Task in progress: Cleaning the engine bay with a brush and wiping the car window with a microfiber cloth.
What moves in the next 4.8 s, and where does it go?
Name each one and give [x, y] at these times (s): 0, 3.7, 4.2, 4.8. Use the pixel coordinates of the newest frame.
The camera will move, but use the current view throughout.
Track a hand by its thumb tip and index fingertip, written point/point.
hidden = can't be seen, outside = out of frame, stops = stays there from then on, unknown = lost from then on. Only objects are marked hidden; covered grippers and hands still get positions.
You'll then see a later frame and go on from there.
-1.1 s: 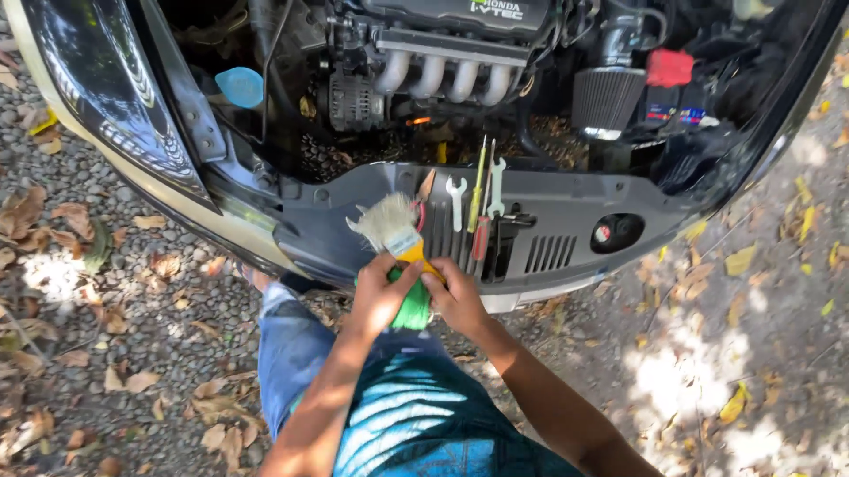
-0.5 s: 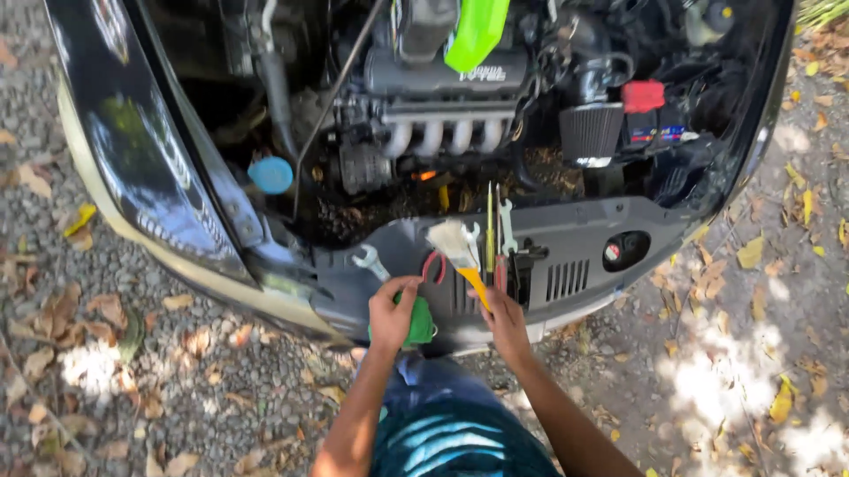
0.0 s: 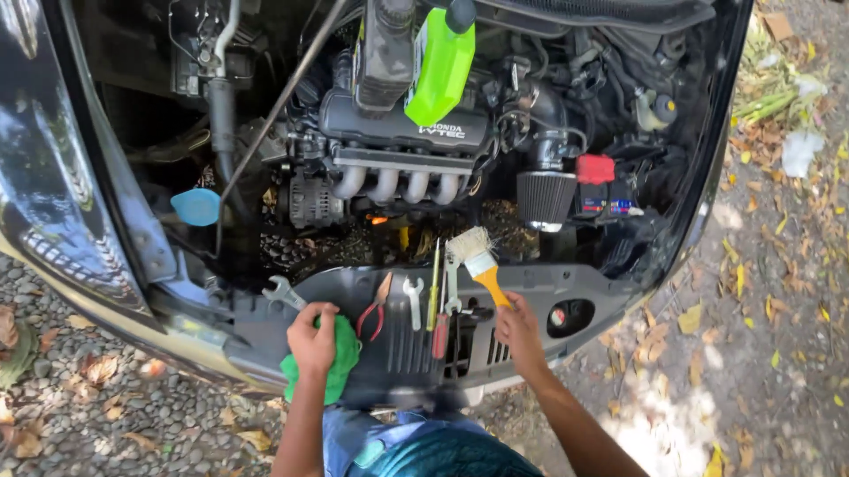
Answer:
yellow-handled paintbrush: [483, 268] hidden outside outside
green microfiber cloth: [332, 358] [340, 322] stops
right hand: [500, 306]/[495, 296] outside outside outside

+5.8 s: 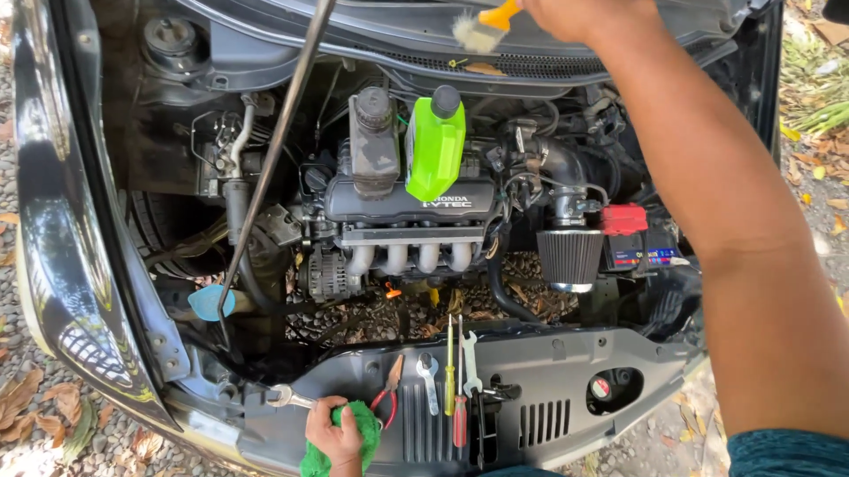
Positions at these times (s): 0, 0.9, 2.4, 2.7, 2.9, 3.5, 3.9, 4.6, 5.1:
yellow-handled paintbrush: [491, 23] [619, 35] hidden hidden hidden [625, 191] [576, 342] outside outside
green microfiber cloth: [350, 437] [353, 433] [353, 434] [354, 439] [350, 443] [354, 444] [353, 459] outside outside
large silver combination wrench: [295, 400] [291, 396] [290, 401] [291, 399] [292, 399] [294, 391] [294, 405] [371, 452] outside
left hand: [343, 407]/[346, 402] [339, 405]/[341, 399] [339, 408]/[339, 404] [340, 409]/[339, 403] [340, 409]/[341, 403] [339, 396]/[341, 396] [338, 408]/[340, 411] outside/[415, 475] outside
right hand: [515, 19]/[504, 16] [657, 47]/[651, 30] unknown

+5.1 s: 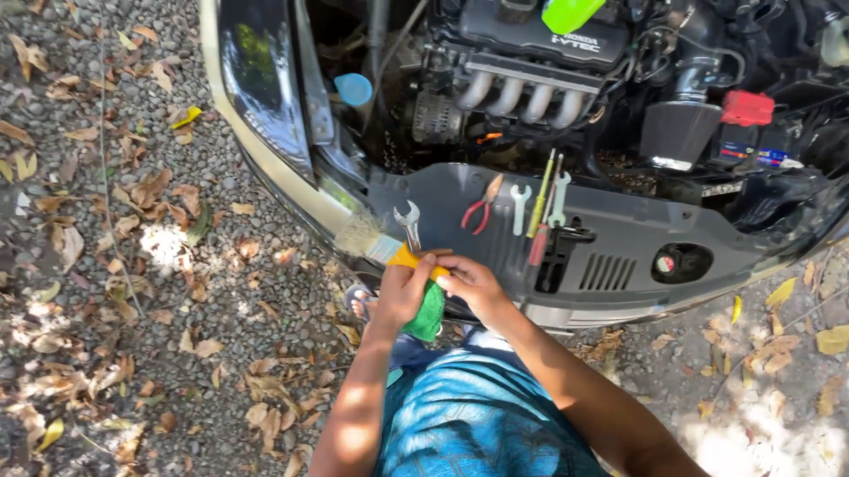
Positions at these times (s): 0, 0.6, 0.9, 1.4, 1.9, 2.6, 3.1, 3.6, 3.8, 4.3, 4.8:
yellow-handled paintbrush: [391, 252] [340, 264] [307, 252] [76, 195] outside outside outside outside outside outside outside
green microfiber cloth: [426, 313] [376, 332] [343, 316] [66, 272] outside outside outside outside outside outside outside
large silver combination wrench: [411, 231] [356, 246] [322, 233] [59, 171] outside outside outside outside outside outside outside
left hand: [436, 251]/[450, 259] [374, 275]/[399, 271] [343, 263]/[368, 259] [73, 209]/[116, 209] outside outside outside outside outside outside outside
right hand: [439, 278]/[436, 260] [389, 324]/[393, 311] [350, 296]/[358, 298] [152, 254]/[161, 253] outside outside outside outside outside outside outside

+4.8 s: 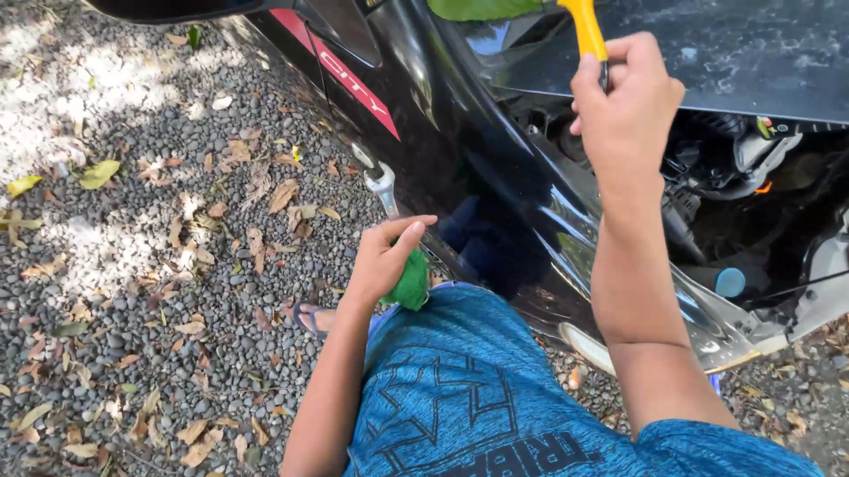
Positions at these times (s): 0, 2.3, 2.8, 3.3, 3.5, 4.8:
yellow-handled paintbrush: [582, 20] [309, 219] [274, 229] [178, 207] [107, 199] outside
green microfiber cloth: [411, 280] [381, 270] [364, 265] [337, 253] [353, 231] outside
large silver combination wrench: [386, 195] [327, 198] [279, 200] [232, 205] [175, 208] outside
left hand: [419, 226]/[435, 222] [345, 213]/[377, 214] [293, 220]/[334, 211] [193, 203]/[230, 193] [150, 207]/[172, 194] outside
right hand: [585, 63]/[588, 72] [302, 29]/[295, 14] [366, 176]/[351, 153] [309, 239]/[307, 228] [331, 219]/[333, 193] outside

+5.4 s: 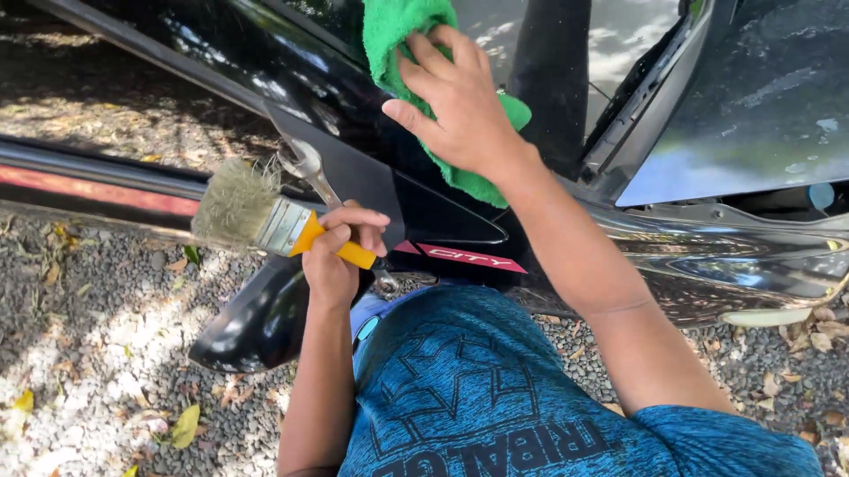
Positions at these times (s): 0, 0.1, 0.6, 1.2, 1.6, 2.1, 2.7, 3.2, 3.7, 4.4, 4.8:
yellow-handled paintbrush: [295, 231] [299, 229] [320, 244] [485, 252] [672, 353] outside outside outside outside outside outside
green microfiber cloth: [431, 86] [464, 93] [497, 104] [495, 91] [495, 91] [495, 91] hidden hidden hidden hidden hidden
large silver combination wrench: [322, 188] [336, 194] [357, 205] [529, 235] [698, 346] [827, 394] outside outside outside outside outside
left hand: [347, 230]/[383, 225] [352, 229]/[388, 226] [374, 242]/[412, 239] [519, 289]/[557, 292] [684, 398]/[715, 407] outside outside outside [788, 238]/[789, 235] [782, 237]/[782, 232] [787, 232]/[782, 231]
right hand: [393, 105]/[399, 66] [434, 76]/[439, 53] [496, 59]/[492, 36] [558, 252]/[552, 252] [641, 390]/[634, 373] [807, 430]/[799, 409] outside outside outside outside outside

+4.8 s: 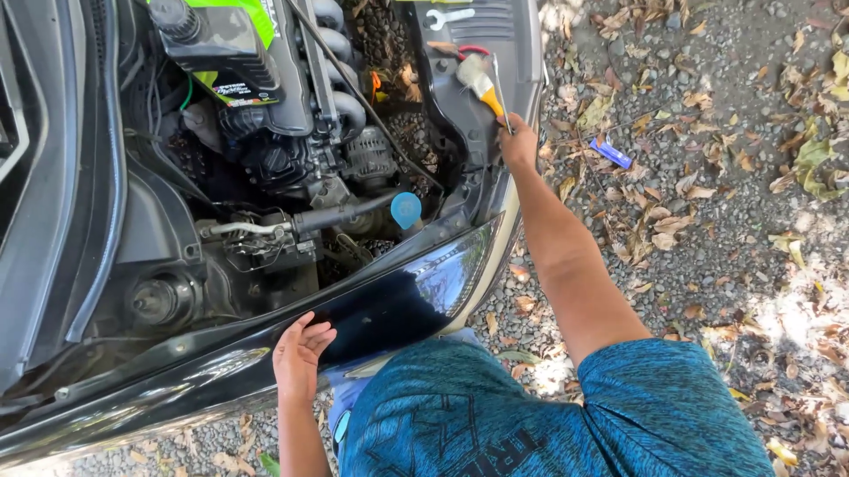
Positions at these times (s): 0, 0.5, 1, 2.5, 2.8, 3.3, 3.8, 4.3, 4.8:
yellow-handled paintbrush: [486, 90] [467, 106] [455, 94] [456, 89] [456, 89] [456, 89] [456, 89] hidden hidden
large silver combination wrench: [501, 93] [488, 76] [474, 53] [458, 116] [458, 113] [461, 111] [461, 111] hidden hidden
left hand: [296, 326]/[312, 313] [298, 326]/[314, 313] [295, 325]/[311, 312] [295, 326]/[312, 314] [296, 325]/[313, 313] [300, 330]/[317, 314] outside/[234, 466] outside outside
right hand: [506, 129]/[498, 120] [494, 108]/[488, 103] [480, 85]/[476, 83] [469, 111]/[486, 106] [467, 112]/[482, 102] [499, 193]/[510, 202] [228, 419]/[254, 419] outside outside

